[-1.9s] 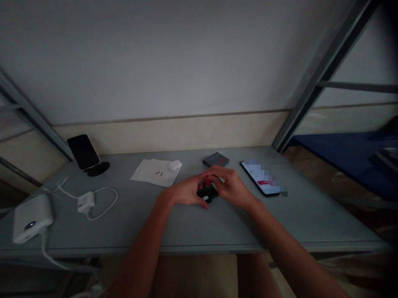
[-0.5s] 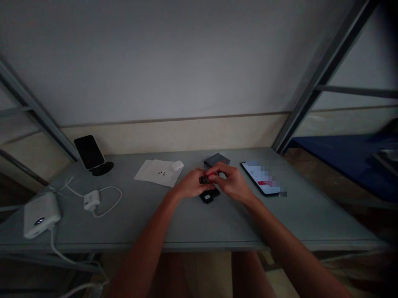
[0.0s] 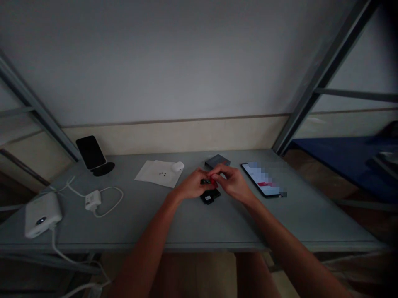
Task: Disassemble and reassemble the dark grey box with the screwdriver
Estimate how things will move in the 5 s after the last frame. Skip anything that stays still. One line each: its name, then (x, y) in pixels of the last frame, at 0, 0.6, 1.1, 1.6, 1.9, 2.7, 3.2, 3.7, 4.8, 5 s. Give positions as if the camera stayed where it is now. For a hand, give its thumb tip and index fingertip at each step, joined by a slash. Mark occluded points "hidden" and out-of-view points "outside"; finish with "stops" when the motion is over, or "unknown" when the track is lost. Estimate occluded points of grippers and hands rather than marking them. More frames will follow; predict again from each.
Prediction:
red-handled screwdriver: (213, 178) (215, 174) (222, 169) (222, 169) (225, 163) hidden hidden hidden hidden hidden
black box base with circuit board: (210, 193) (209, 190) (208, 185) (208, 185) (208, 185) (207, 187) (208, 186) (201, 184) hidden hidden
dark grey box cover: (217, 161) (217, 161) (217, 161) (217, 161) (217, 161) (218, 169) (221, 170) (212, 184) (209, 175) (210, 174)
left hand: (215, 187)/(216, 187) (201, 180)/(208, 179) (167, 170)/(169, 169) (166, 173)/(167, 175) (164, 174)/(167, 174) (193, 172)/(197, 163) (195, 177)/(205, 178) (196, 176)/(202, 175) (196, 161)/(194, 161) (199, 164)/(195, 161)
right hand: (211, 174)/(209, 177) (213, 168)/(212, 169) (222, 160)/(219, 159) (225, 160)/(221, 158) (227, 164)/(221, 161) (221, 178)/(217, 165) (217, 169)/(220, 167) (212, 196)/(213, 181) (217, 169)/(212, 174) (223, 164)/(216, 158)

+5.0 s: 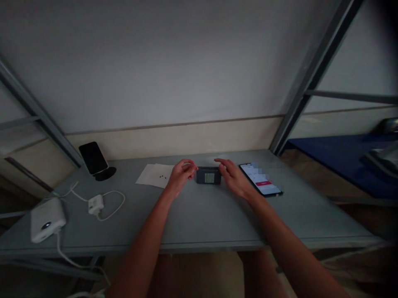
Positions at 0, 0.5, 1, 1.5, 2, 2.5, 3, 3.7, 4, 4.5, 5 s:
red-handled screwdriver: hidden (208, 154) (207, 158) (207, 158) (203, 158) (203, 159) (197, 156) stops
right hand: (220, 166)/(214, 160) (208, 154)/(201, 155) (210, 153)/(206, 158) (205, 157)/(202, 157) (202, 159)/(199, 151) (202, 159)/(196, 152) (195, 155)/(192, 154) (195, 155)/(190, 152) (191, 156)/(189, 152) (193, 156)/(192, 152) (197, 154)/(191, 152)

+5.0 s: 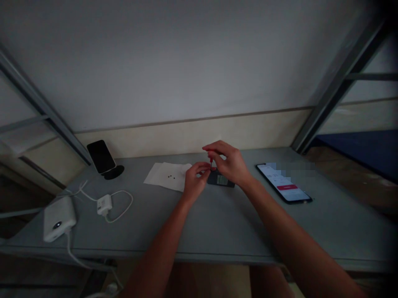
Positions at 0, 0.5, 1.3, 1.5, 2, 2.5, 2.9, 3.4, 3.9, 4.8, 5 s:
red-handled screwdriver: (211, 156) (212, 154) (211, 157) (213, 155) (234, 159) (215, 164) (231, 144) (217, 152) (216, 153) (218, 153) (224, 151)
black box base with circuit board: hidden hidden hidden hidden (237, 174) (222, 178) stops
dark grey box cover: (221, 179) (221, 179) (221, 179) (221, 179) (221, 179) (211, 180) stops
left hand: (210, 170)/(211, 166) (210, 172)/(211, 166) (211, 171)/(214, 168) (192, 167)/(197, 162) (173, 178)/(173, 179) (179, 175)/(179, 177) (194, 160)/(193, 161) (201, 162)/(200, 163) (202, 163)/(202, 163) (201, 164)/(205, 161) (213, 182)/(218, 183)
right hand: (211, 152)/(204, 151) (206, 153)/(203, 150) (209, 152)/(201, 149) (211, 151)/(207, 146) (229, 162)/(225, 161) (215, 164)/(210, 163) (236, 137)/(235, 138) (226, 143)/(230, 147) (224, 145)/(230, 149) (219, 150)/(217, 149) (229, 145)/(226, 145)

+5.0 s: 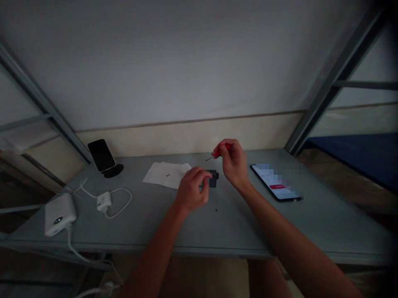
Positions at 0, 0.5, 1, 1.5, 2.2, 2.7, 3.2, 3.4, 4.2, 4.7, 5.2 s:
red-handled screwdriver: (218, 151) (222, 151) (229, 146) (223, 147) (220, 149) (218, 152) (218, 153) (222, 147) (217, 153) stops
left hand: (208, 181)/(212, 182) (216, 213)/(217, 214) (211, 175)/(213, 177) (211, 168)/(211, 170) (213, 165)/(212, 166) (213, 165)/(213, 167) (213, 168)/(214, 170) (209, 161)/(210, 165) (197, 154)/(200, 164) (195, 153)/(199, 166) (199, 155)/(200, 167)
right hand: (222, 146)/(220, 146) (229, 142)/(227, 142) (238, 136)/(238, 134) (222, 146)/(222, 134) (219, 150)/(218, 143) (215, 154)/(213, 147) (212, 155)/(214, 149) (217, 148)/(222, 144) (212, 152)/(219, 149) stops

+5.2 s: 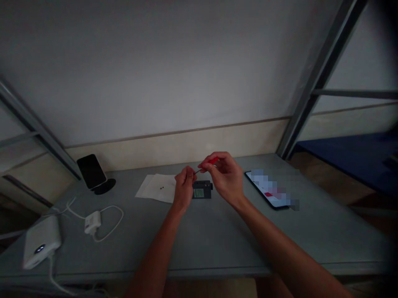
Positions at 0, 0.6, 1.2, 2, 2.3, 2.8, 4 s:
left hand: (191, 167)/(194, 179) (192, 167)/(194, 179) (196, 170)/(200, 179) (202, 175)/(204, 171) (206, 180)/(206, 173) (208, 183)/(207, 179) (206, 184)/(209, 181)
right hand: (204, 164)/(208, 161) (205, 164)/(208, 160) (203, 167)/(199, 158) (208, 166)/(201, 157) (209, 168)/(201, 159) (207, 173)/(199, 165) (207, 168)/(196, 161)

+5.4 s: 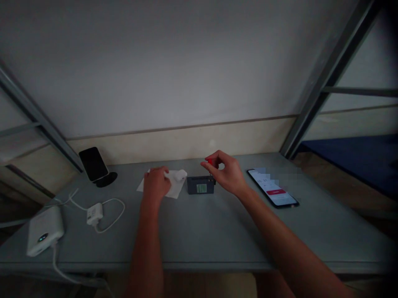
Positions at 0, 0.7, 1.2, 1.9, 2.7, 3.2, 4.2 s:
red-handled screwdriver: (211, 163) (211, 162) (213, 161) (210, 175) hidden hidden (208, 159)
black box base with circuit board: (214, 182) (214, 182) (214, 182) (218, 192) (222, 201) (198, 194) (198, 191)
dark grey box cover: (201, 185) (201, 185) (201, 185) (209, 190) (215, 189) (204, 184) (206, 183)
left hand: (167, 179)/(171, 175) (161, 182)/(161, 185) (179, 169)/(181, 174) (188, 174)/(188, 177) (195, 175)/(197, 174) (192, 169)/(194, 170) (199, 176)/(199, 176)
right hand: (204, 163)/(208, 162) (204, 162)/(208, 161) (208, 162)/(204, 162) (204, 181)/(204, 176) (207, 170)/(211, 180) (209, 169)/(207, 172) (210, 157)/(211, 155)

